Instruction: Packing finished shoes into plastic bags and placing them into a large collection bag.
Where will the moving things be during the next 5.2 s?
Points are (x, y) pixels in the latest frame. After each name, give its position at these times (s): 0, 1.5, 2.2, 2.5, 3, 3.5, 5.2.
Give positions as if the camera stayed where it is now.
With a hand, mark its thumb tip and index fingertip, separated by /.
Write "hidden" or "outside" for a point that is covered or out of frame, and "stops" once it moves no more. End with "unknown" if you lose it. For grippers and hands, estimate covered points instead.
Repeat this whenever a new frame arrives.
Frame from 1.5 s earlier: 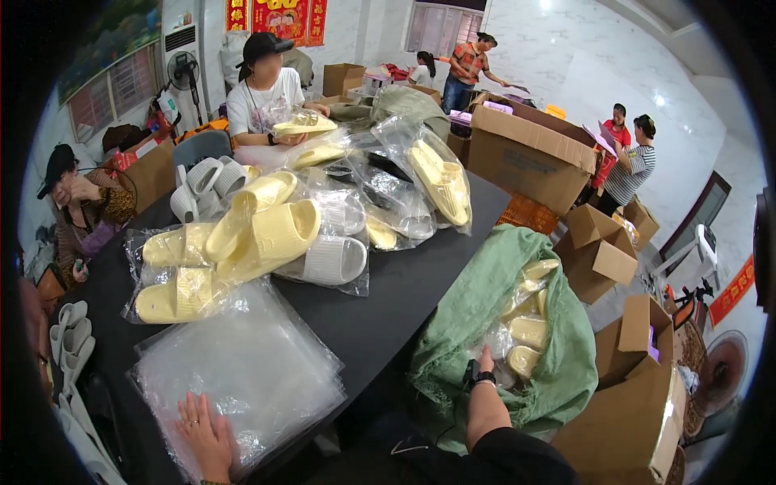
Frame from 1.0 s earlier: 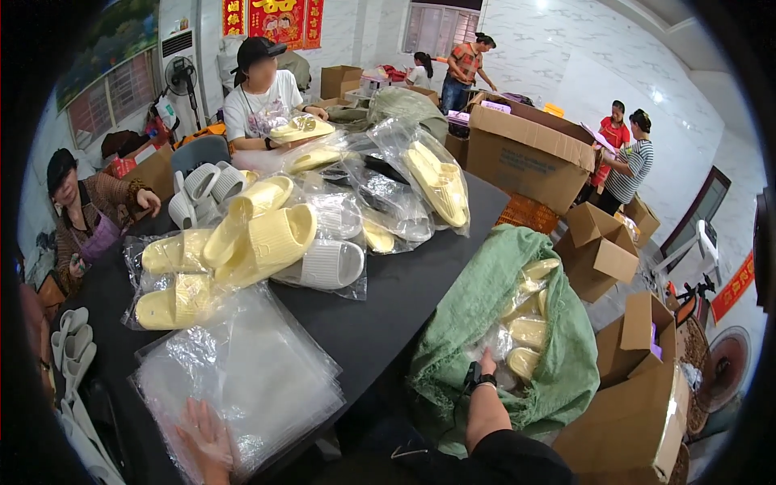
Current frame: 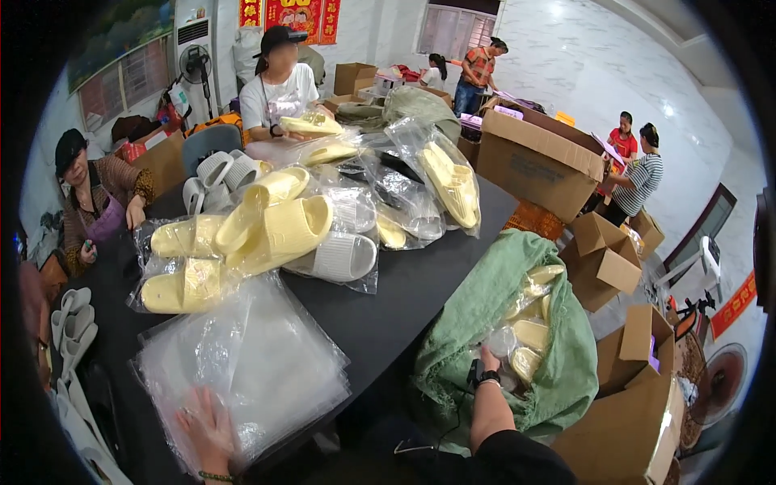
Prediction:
pair of light grey slippers: (497, 349) (519, 224) (169, 347) (191, 374) (191, 384) stops
pair of yellow slippers: hidden (590, 318) (295, 265) (294, 291) stops
clear plastic bag: (497, 347) (515, 218) (166, 347) (193, 374) (196, 386) stops
clear plastic bag: hidden hidden (294, 268) (293, 293) stops
left hand: (220, 411)/(204, 389) (224, 410)/(205, 388) (224, 413)/(208, 395) (222, 406)/(207, 389) (221, 408)/(204, 386) (224, 411)/(209, 395) (207, 430)/(198, 421)
right hand: (483, 343)/(490, 355) (566, 278)/(564, 259) (189, 326)/(194, 335) (199, 349)/(211, 359) (263, 382)/(264, 356) (272, 401)/(263, 355) (288, 418)/(264, 362)

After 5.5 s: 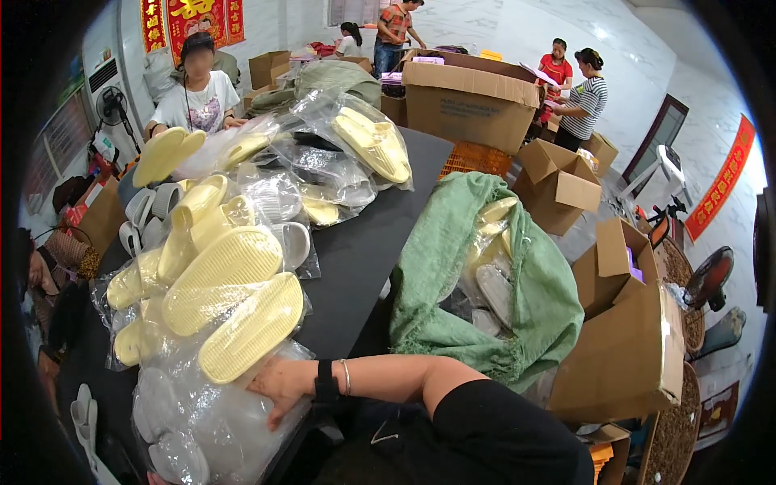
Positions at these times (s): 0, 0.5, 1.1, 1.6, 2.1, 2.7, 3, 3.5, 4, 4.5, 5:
pair of light grey slippers: (167, 427) (167, 427) (167, 427) (167, 427) (170, 433) (123, 432) (131, 471) outside (132, 472) (184, 441) (191, 428)
pair of yellow slippers: (238, 303) (238, 303) (238, 303) (238, 303) (238, 303) (238, 303) (238, 303) (235, 242) (265, 273) stops
clear plastic bag: (173, 427) (173, 427) (173, 427) (173, 427) (174, 433) (122, 430) (129, 469) outside (157, 424) (195, 420) (192, 421)
clear plastic bag: (238, 306) (238, 306) (238, 306) (238, 306) (238, 306) (238, 306) (238, 306) (227, 244) (264, 265) stops
left hand: (204, 455)/(197, 447) (188, 449)/(185, 440) (167, 442)/(167, 429) (151, 448)/(152, 435) (134, 453)/(135, 439) unknown

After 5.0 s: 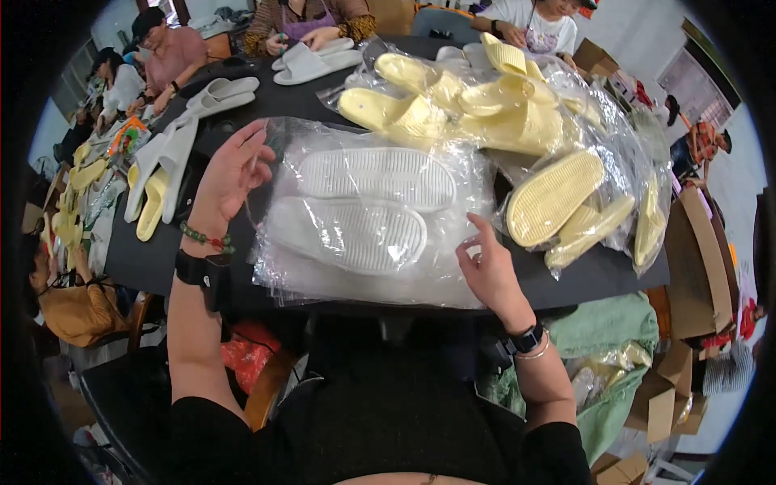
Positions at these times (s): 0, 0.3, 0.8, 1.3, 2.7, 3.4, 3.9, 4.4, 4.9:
pair of light grey slippers: (361, 209) (362, 208) (359, 206) (363, 206) (412, 170) (442, 236) (419, 242) (321, 200) (325, 199)
clear plastic bag: (370, 206) (370, 212) (364, 212) (365, 217) (389, 221) stops
left hand: (258, 136)/(262, 125) (244, 158)/(253, 155) (263, 188)/(274, 179) (288, 175)/(291, 163) (310, 194)/(306, 195) (397, 230)/(393, 212) (409, 233)/(407, 230) (315, 193)/(304, 192) (319, 193)/(308, 191)
right hand: (462, 251)/(473, 213) (451, 208)/(474, 163) (438, 241)/(465, 176) (441, 273)/(458, 191) (441, 264)/(460, 203) (450, 272)/(455, 230) (452, 265)/(460, 224) (439, 247)/(457, 200) (454, 204)/(490, 166)

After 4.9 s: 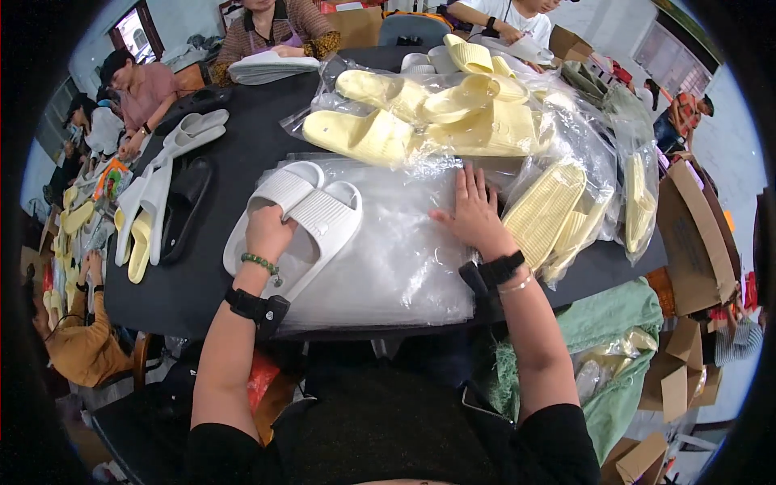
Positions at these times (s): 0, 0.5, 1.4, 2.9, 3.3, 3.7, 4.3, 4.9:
pair of light grey slippers: (297, 228) (280, 233) (118, 210) (119, 217) stops
pair of yellow slippers: (555, 221) (555, 221) (555, 221) (555, 221) (558, 222) (563, 223) (607, 230) (530, 122)
clear plastic bag: (560, 216) (560, 216) (560, 216) (560, 216) (558, 217) (560, 217) (596, 224) (480, 111)
left hand: (294, 220)/(283, 219) (280, 222)/(273, 221) (167, 210)/(133, 193) (359, 280)/(354, 244) (351, 282)/(347, 246) (348, 277)/(342, 239) unknown
right hand: (429, 214)/(463, 170) (409, 288)/(430, 229) unknown

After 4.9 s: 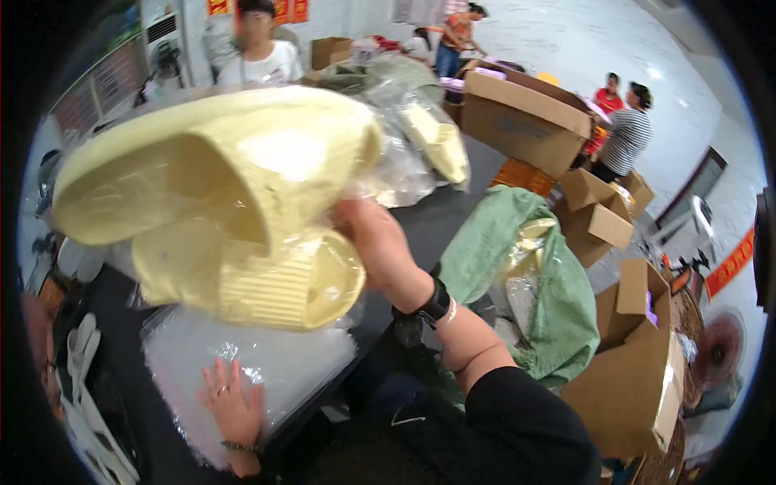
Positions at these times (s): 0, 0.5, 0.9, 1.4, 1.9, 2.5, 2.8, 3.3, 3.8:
pair of yellow slippers: (230, 206) (200, 349) (210, 355) (207, 361) stops
clear plastic bag: (224, 206) (205, 351) (216, 355) (224, 355) (237, 344) (227, 349) (230, 350) (184, 385) (184, 385)
left hand: (258, 389)/(230, 366) (268, 384)/(248, 367) (262, 387)/(242, 370) (303, 386)/(288, 360) (333, 378)/(332, 354) (188, 376)/(155, 367) (184, 396)/(180, 399) (195, 426)/(193, 412) (161, 383)/(167, 369)
right hand: (344, 194)/(322, 203) (268, 348)/(262, 293) (293, 341)/(282, 296) (283, 318)/(276, 289) (261, 242)/(268, 248) (292, 332)/(262, 266) (332, 358)/(288, 286) (329, 346)/(286, 278) (323, 347)/(280, 280)

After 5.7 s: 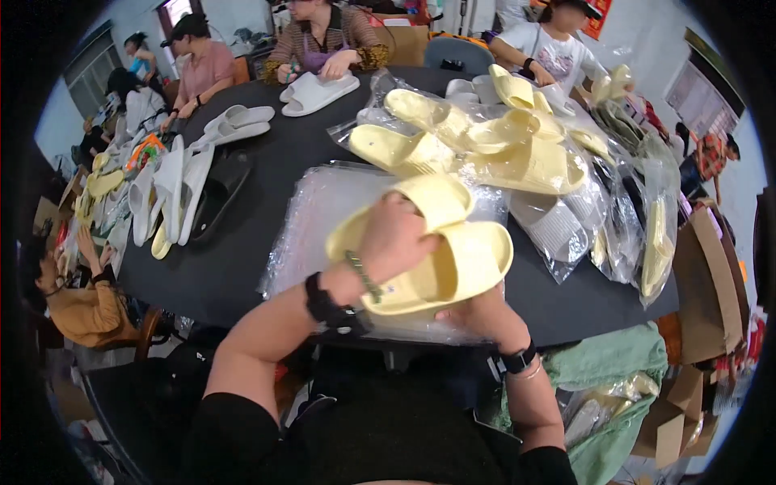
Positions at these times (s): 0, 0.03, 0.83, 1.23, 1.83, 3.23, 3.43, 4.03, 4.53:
pair of yellow slippers: (422, 246) (425, 250) (274, 243) (187, 139) (187, 149) stops
bagged pair of yellow slippers: (521, 153) (521, 153) (521, 153) (521, 153) (521, 153) (565, 114) (556, 94) (378, 250) (413, 243)
left hand: (432, 236)/(425, 218) (442, 240)/(431, 224) (271, 235)/(256, 244) (187, 135)/(170, 144) (350, 261)/(345, 223) (366, 286)/(365, 251) (365, 286)/(363, 252) (354, 299)/(353, 272) (368, 292)/(364, 271)

